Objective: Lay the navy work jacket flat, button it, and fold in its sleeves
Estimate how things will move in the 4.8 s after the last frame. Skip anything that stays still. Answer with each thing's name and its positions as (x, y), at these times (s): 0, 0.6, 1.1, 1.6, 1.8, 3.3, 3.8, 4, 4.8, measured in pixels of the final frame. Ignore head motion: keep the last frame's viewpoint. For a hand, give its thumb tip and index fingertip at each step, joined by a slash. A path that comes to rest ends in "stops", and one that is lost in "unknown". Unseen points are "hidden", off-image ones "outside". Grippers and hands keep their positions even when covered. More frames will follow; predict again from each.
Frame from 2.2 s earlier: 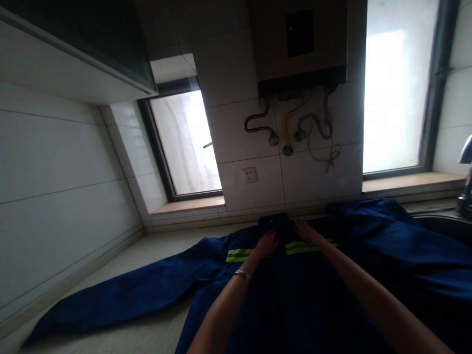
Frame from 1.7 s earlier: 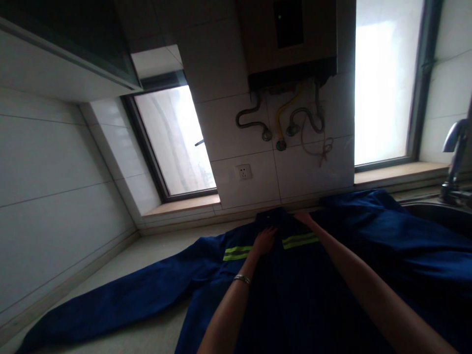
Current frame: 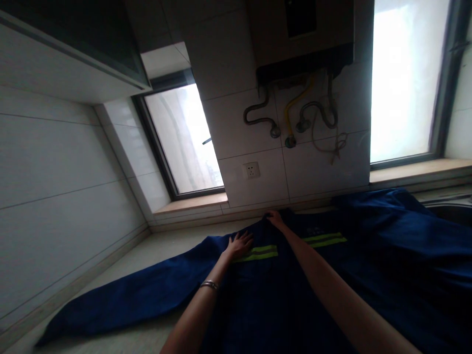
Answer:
left hand: (250, 242)/(252, 234) (227, 240)/(226, 236) unknown
right hand: (268, 218)/(265, 214) (257, 233)/(264, 224) (306, 225)/(305, 218) (313, 225)/(311, 220) (301, 222)/(297, 217) (290, 229)/(291, 221) (281, 238)/(274, 231) (280, 238)/(274, 232) (283, 230)/(287, 220)

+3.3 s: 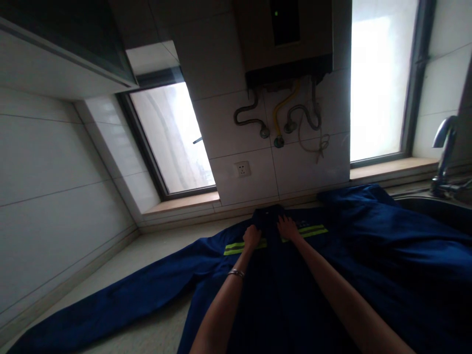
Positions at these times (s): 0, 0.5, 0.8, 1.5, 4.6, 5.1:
left hand: (258, 231)/(257, 230) (261, 231)/(263, 223) (261, 228)/(262, 220) (261, 227)/(263, 219) unknown
right hand: (279, 223)/(280, 216) (270, 232)/(264, 226) (270, 232)/(265, 227) (273, 224)/(277, 215) unknown

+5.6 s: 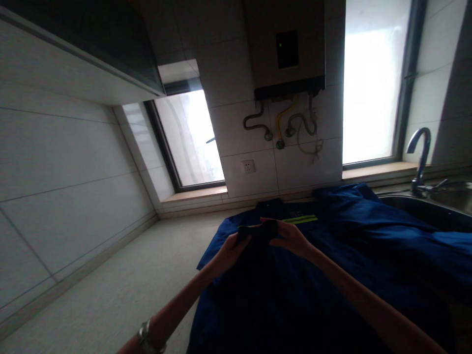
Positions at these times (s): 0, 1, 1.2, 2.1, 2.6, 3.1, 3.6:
left hand: (251, 237)/(254, 239) (263, 260)/(266, 255) (259, 260)/(262, 253) (169, 211)/(167, 208) unknown
right hand: (270, 244)/(264, 220) (286, 257)/(282, 253) (287, 257)/(282, 251) (323, 255)/(311, 244) (359, 258)/(347, 245) (332, 255)/(323, 239) (284, 241)/(283, 232)

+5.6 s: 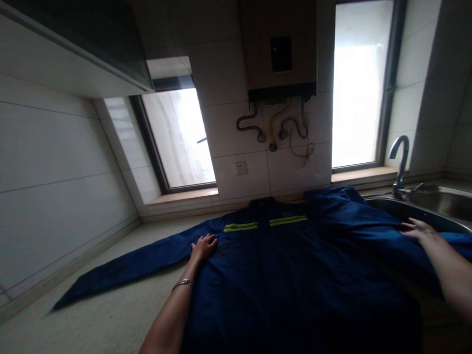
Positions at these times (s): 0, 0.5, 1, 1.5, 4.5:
left hand: (217, 239)/(216, 235) (216, 240)/(215, 235) (217, 239)/(215, 234) (279, 262)/(283, 251) (253, 269)/(248, 250)
right hand: (411, 205)/(405, 222) (335, 230)/(326, 220) unknown

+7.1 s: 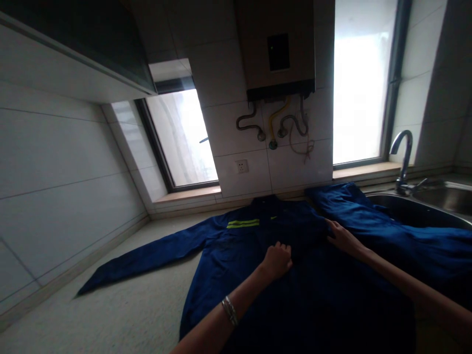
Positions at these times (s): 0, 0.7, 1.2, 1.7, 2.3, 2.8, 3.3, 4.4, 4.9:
right hand: (330, 235)/(324, 218) (337, 228)/(322, 213) (339, 240)/(321, 234) (292, 218)/(284, 208) (251, 213)/(251, 209) (252, 214)/(256, 214) (247, 216)/(254, 218) (340, 231)/(326, 229) unknown

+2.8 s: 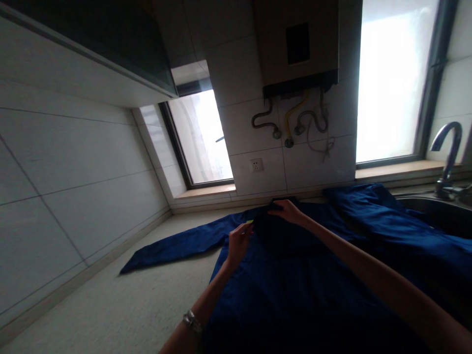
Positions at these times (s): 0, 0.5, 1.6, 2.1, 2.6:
left hand: (253, 228)/(256, 226) (253, 225)/(256, 221) (237, 219)/(234, 224) (242, 240)/(233, 244) (240, 240)/(231, 246)
right hand: (269, 213)/(272, 213) (264, 215)/(270, 217) (366, 236)/(349, 233) unknown

